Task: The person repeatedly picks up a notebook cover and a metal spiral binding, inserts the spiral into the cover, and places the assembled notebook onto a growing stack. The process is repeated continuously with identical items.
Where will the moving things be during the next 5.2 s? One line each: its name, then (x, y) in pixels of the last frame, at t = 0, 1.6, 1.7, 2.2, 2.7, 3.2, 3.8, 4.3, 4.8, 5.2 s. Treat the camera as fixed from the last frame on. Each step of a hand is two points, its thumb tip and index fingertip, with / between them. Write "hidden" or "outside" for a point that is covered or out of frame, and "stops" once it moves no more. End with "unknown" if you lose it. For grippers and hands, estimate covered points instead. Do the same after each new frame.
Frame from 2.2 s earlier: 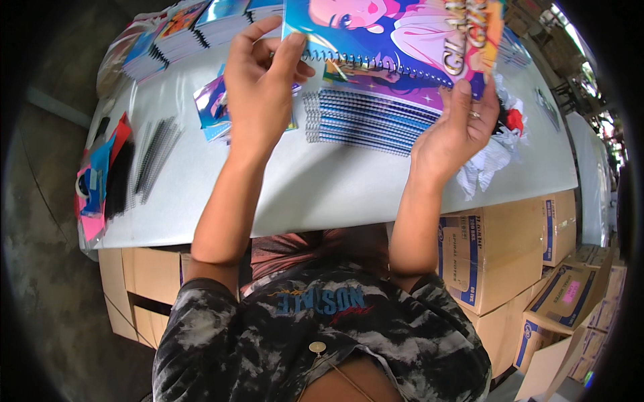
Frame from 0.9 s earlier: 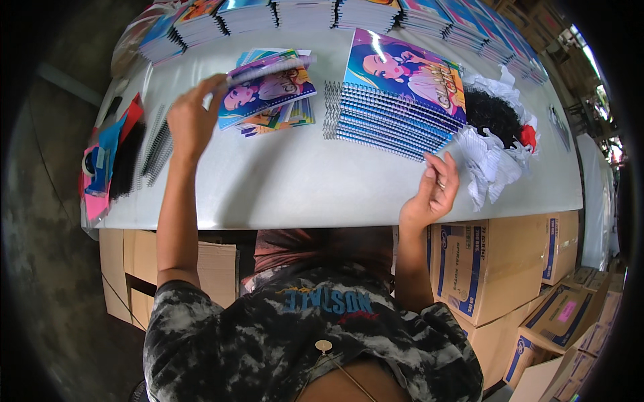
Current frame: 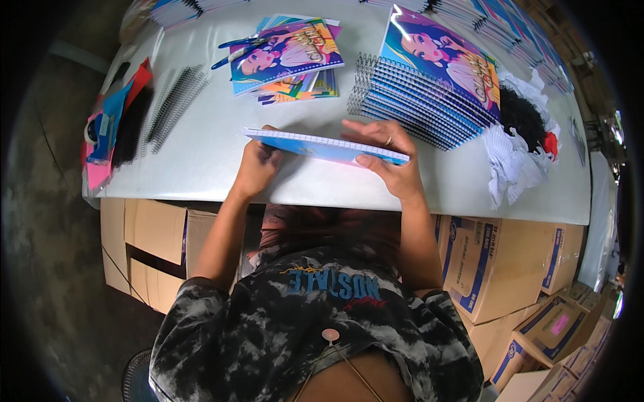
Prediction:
Glam Girl notebook: (327, 149) (318, 135) (321, 135) (318, 148) (310, 160) (295, 176) (298, 168) (297, 147) (319, 176) (256, 171)
metal spiral binding: hidden (209, 154) (218, 107) (234, 112) (234, 120) (243, 152) (239, 135) (270, 124) (246, 123) (315, 137)
left hand: (275, 151)/(279, 136) (236, 95)/(239, 110) (246, 102)/(244, 91) (256, 121)/(240, 78) (278, 193)/(256, 131) (279, 173)/(236, 116) (279, 172)/(221, 111) (319, 215)/(313, 161) (338, 211)/(330, 141) (258, 185)/(252, 143)
right hand: (358, 149)/(355, 133) (360, 146)/(355, 129) (361, 145)/(356, 128) (353, 158)/(345, 139) (335, 173)/(326, 155) (324, 185)/(318, 165) (329, 173)/(316, 158) (318, 173)/(310, 146) (303, 181)/(300, 150) (270, 222)/(260, 133)

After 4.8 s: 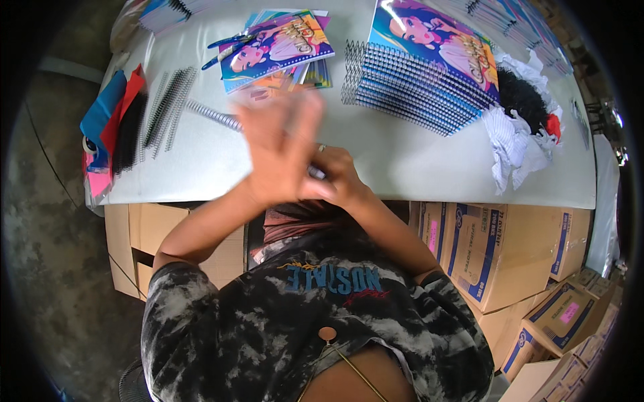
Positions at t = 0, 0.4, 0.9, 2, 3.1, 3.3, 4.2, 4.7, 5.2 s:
Glam Girl notebook: (314, 169) (244, 167) (293, 163) (438, 40) stops
Glam Girl notebook: (277, 49) (277, 49) (277, 49) (277, 49) (275, 50) (308, 146) (308, 129) (314, 118) (315, 120)
metal spiral binding: (233, 122) (293, 130) (334, 125) (451, 17) (445, 12) stops
metal spiral binding: hidden hidden hidden hidden hidden hidden (182, 126) (225, 107) (212, 103)
left hand: (336, 204)/(323, 133) (248, 182)/(241, 141) (279, 121)/(282, 109) (375, 12)/(362, 31) (221, 73)/(231, 59) (238, 134)/(246, 117) (186, 97)/(186, 96) (226, 100)/(232, 116) (234, 104)/(231, 94)
right hand: (299, 175)/(293, 144) (262, 218)/(243, 130) (296, 134)/(310, 115) (492, 82)/(492, 81) (404, 115)/(424, 90) (345, 142)/(341, 114) (346, 137)/(340, 118) (350, 124)/(346, 105) (352, 130)/(345, 113)

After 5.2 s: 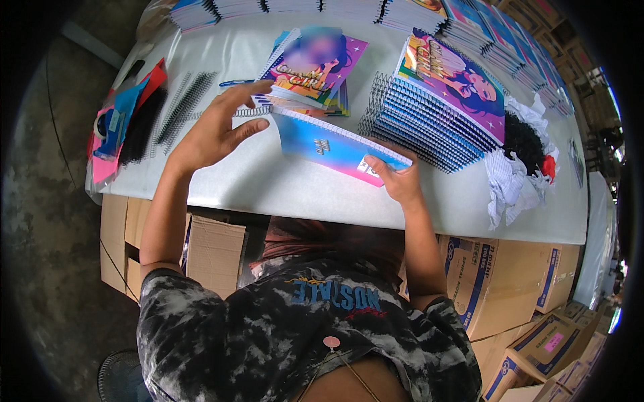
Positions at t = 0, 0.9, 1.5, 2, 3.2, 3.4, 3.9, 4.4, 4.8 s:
Glam Girl notebook: (335, 146) (314, 179) (314, 184) (319, 176) (276, 142) (288, 132) (300, 194) (333, 179) (479, 32)
metal spiral binding: (241, 113) (234, 134) (244, 143) (260, 133) (267, 133) (281, 120) (334, 160) (378, 163) (428, 139)
left hand: (262, 118)/(262, 107) (253, 173)/(196, 110) (298, 201)/(259, 135) (303, 224)/(294, 168) (329, 228)/(329, 163) (340, 232)/(310, 158) (280, 158)/(286, 145) (313, 158)/(318, 127) (412, 52)/(406, 44)
right hand: (368, 159)/(364, 143) (347, 190)/(339, 174) (336, 192)/(327, 176) (334, 186)/(328, 168) (310, 187)/(308, 156) (300, 201)/(310, 145) (304, 164)/(307, 150) (340, 157)/(354, 142) (507, 125)/(519, 119)

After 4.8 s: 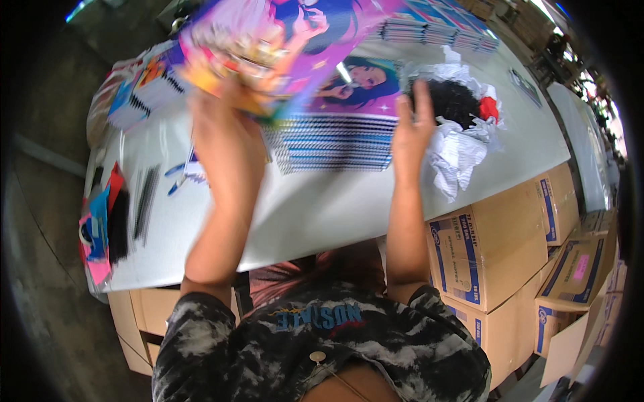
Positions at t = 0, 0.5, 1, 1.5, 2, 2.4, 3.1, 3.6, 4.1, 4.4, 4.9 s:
Glam Girl notebook: (287, 45) (345, 85) (338, 85) (333, 87) stops
Glam Girl notebook: (196, 166) (196, 166) (196, 166) (204, 167) (232, 216) (252, 213) (250, 220) (237, 223) (226, 228) (233, 222) (237, 220)
metal spiral binding: (309, 161) (350, 119) (333, 116) (321, 113) stops
metal spiral binding: hidden hidden hidden hidden hidden hidden hidden hidden (166, 203) (149, 198) (197, 198)
blue-handled pliers: (178, 177) (178, 177) (178, 177) (178, 177) (178, 177) (178, 177) (198, 160) stops
left hand: (246, 105)/(246, 97) (360, 120)/(350, 105) (265, 96)/(260, 99) (222, 210)/(222, 193) (207, 216)/(199, 196) (220, 224)/(215, 199) (192, 184)/(191, 159) (233, 226)/(226, 201) (168, 192)/(161, 191) (151, 188)/(154, 186) (191, 197)/(204, 214)
right hand: (402, 98)/(416, 84) (406, 107)/(395, 90) (395, 108)/(397, 96) (247, 221)/(233, 188) (291, 200)/(288, 190) (299, 204)/(297, 193) (304, 207)/(304, 197) (278, 213)/(274, 197) (287, 209)/(280, 194) (296, 205)/(289, 190) (299, 205)/(290, 191)

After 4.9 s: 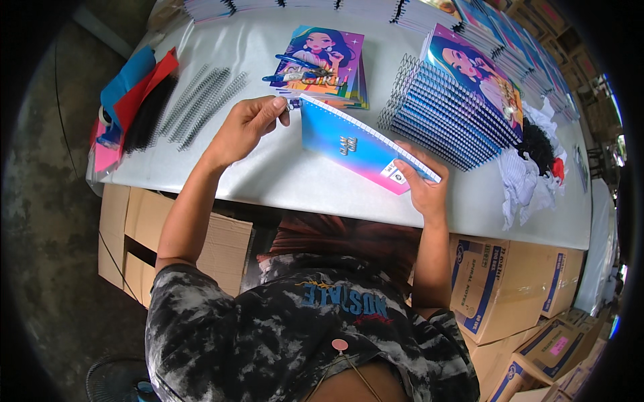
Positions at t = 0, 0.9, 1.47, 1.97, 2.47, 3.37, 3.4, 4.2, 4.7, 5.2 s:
Glam Girl notebook: (359, 146) (350, 152) (337, 179) (344, 181) (338, 159) (316, 123) (328, 130) (331, 180) (502, 52) (476, 69)
metal spiral binding: (287, 104) (253, 92) (276, 126) (267, 125) (303, 116) (318, 116) (329, 123) (373, 152) (452, 84) (490, 52)
left hand: (283, 99)/(282, 126) (320, 157)/(303, 92) (287, 149)/(242, 84) (300, 220)/(305, 157) (340, 207)/(326, 136) (358, 225)/(358, 141) (358, 235)/(360, 164) (322, 128)/(329, 117) (455, 1)/outside (425, 44)/(412, 56)
right hand: (397, 164)/(396, 146) (386, 173)/(382, 153) (363, 193)/(365, 171) (360, 196)/(359, 174) (351, 184)/(352, 158) (340, 182)/(345, 149) (345, 176)/(352, 144) (337, 151)/(353, 137) (560, 141)/(549, 119) (514, 107)/(517, 110)

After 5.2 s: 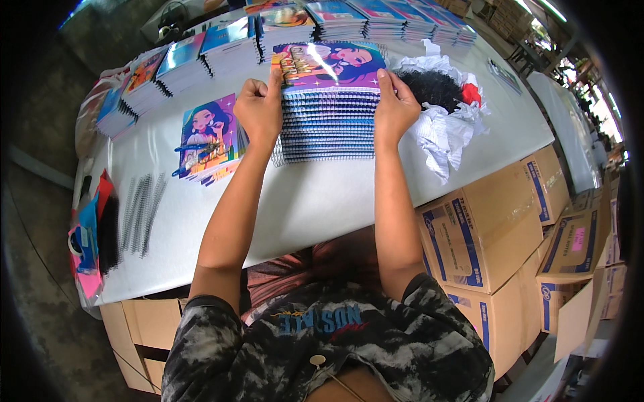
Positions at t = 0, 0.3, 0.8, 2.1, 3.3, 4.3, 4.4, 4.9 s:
Glam Girl notebook: (208, 135) (208, 135) (208, 136) (253, 210) (253, 196) (255, 199) (255, 198) (251, 204)
metal spiral binding: hidden hidden hidden (146, 221) (177, 226) (174, 207) (178, 189) (169, 195)
blue-handled pliers: (196, 156) (203, 148) (204, 149) (202, 135) stops
left hand: (272, 77)/(269, 94) (210, 150)/(207, 134) (202, 162)/(204, 151) (153, 201)/(142, 201) (182, 179)/(191, 209) (193, 189)/(195, 180) (196, 185)/(195, 170) (241, 229)/(205, 179)
right hand: (379, 74)/(389, 73) (410, 126)/(422, 115) (333, 188)/(333, 170) (292, 205)/(286, 192) (293, 191)/(283, 178) (292, 192)/(286, 182) (292, 192)/(286, 181) (289, 203)/(276, 189)

